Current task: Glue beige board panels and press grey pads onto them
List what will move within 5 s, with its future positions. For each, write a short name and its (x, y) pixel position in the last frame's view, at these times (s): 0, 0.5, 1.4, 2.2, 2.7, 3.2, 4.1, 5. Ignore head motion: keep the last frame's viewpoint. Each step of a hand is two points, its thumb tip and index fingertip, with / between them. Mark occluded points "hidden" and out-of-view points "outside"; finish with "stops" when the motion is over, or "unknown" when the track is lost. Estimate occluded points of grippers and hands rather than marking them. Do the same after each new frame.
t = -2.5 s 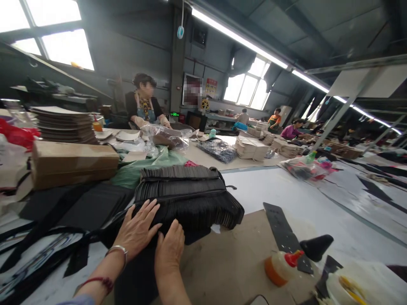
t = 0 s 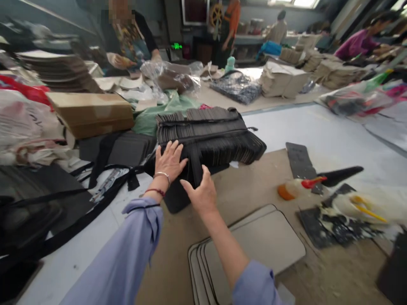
stack of beige board panels: (196, 165) (203, 170) hidden (270, 293) outside outside outside outside
left hand: (186, 159)/(184, 146) (194, 200)/(189, 192) outside/(201, 296) (224, 298)/(212, 287) outside outside unknown
right hand: (188, 181)/(203, 167) (208, 180)/(210, 170) outside (283, 233)/(279, 223) (322, 278)/(303, 252) outside outside/(341, 299) unknown

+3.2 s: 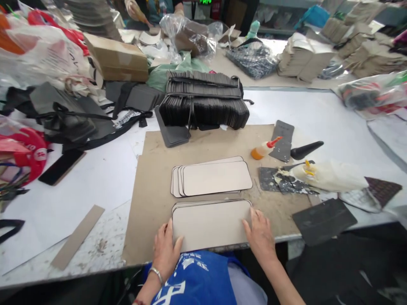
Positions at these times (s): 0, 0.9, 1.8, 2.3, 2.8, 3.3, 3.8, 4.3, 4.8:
stack of beige board panels: (212, 225) (215, 217) (201, 228) (231, 215) (231, 215) (231, 215) (231, 215) (231, 215) (221, 221)
beige rounded board panel: hidden (226, 230) (250, 243) (272, 255) (228, 209) (222, 180) (218, 180) (212, 177) (211, 178)
left hand: (179, 235)/(172, 221) (187, 249)/(198, 240) (195, 219)/(199, 229) (198, 213)/(205, 204) (185, 199)/(186, 204) (185, 180)/(188, 185) (183, 180)/(184, 186) (176, 180)/(178, 185) (182, 217)/(175, 210)
right hand: (246, 219)/(250, 209) (255, 213)/(260, 205) unknown

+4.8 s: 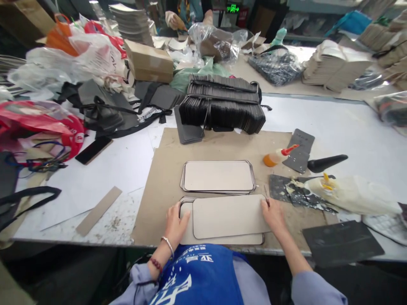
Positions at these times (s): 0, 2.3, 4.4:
yellow-handled glue brush: (328, 184) (311, 207) (244, 175)
stack of beige board panels: (224, 219) (215, 218) (215, 218)
beige rounded board panel: (219, 176) (219, 176) (207, 179)
left hand: (187, 210)/(181, 202) (187, 183)/(184, 181) (177, 185)/(175, 186)
right hand: (262, 200)/(262, 202) (306, 205)/(300, 203) (241, 170)/(246, 173)

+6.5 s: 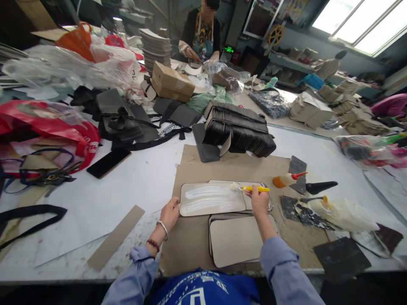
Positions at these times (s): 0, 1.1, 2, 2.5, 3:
yellow-handled glue brush: (251, 189) (160, 178) (266, 190) (241, 198) (283, 206)
beige rounded board panel: (212, 199) (170, 185) (158, 185) stops
beige rounded board panel: (254, 197) (254, 197) (254, 197) (241, 192) (240, 194)
left hand: (179, 205)/(178, 207) (135, 203)/(135, 205) (213, 204)/(214, 196) (211, 196)/(209, 191) (208, 199)/(205, 202)
right hand: (252, 183)/(251, 187) (158, 173)/(162, 176) (266, 184)/(264, 188) (247, 192)/(245, 194) (283, 200)/(281, 203)

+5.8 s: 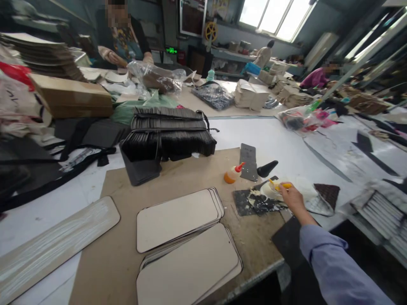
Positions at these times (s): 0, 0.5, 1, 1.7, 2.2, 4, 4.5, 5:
yellow-handled glue brush: (282, 186) (287, 185) (230, 208) (216, 198) (167, 230) hidden hidden (164, 206)
beige rounded board panel: (177, 219) (177, 219) (177, 219) (174, 218) (173, 219) (128, 214) (47, 197) (51, 199)
right hand: (281, 186)/(282, 187) (285, 187)/(292, 191) (233, 206)/(234, 205) (215, 191)/(219, 195) (167, 224)/(176, 222) unknown

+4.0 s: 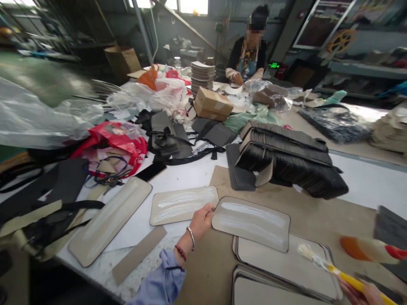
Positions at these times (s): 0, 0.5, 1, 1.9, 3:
yellow-handled glue brush: hidden hidden (294, 241) (180, 170) (319, 235)
beige rounded board panel: (251, 223) (189, 169) (188, 172) (190, 171) (190, 174)
left hand: (211, 213)/(212, 215) (163, 178)/(163, 177) (165, 184)/(165, 181) (163, 185)/(164, 184) (183, 187)/(180, 186)

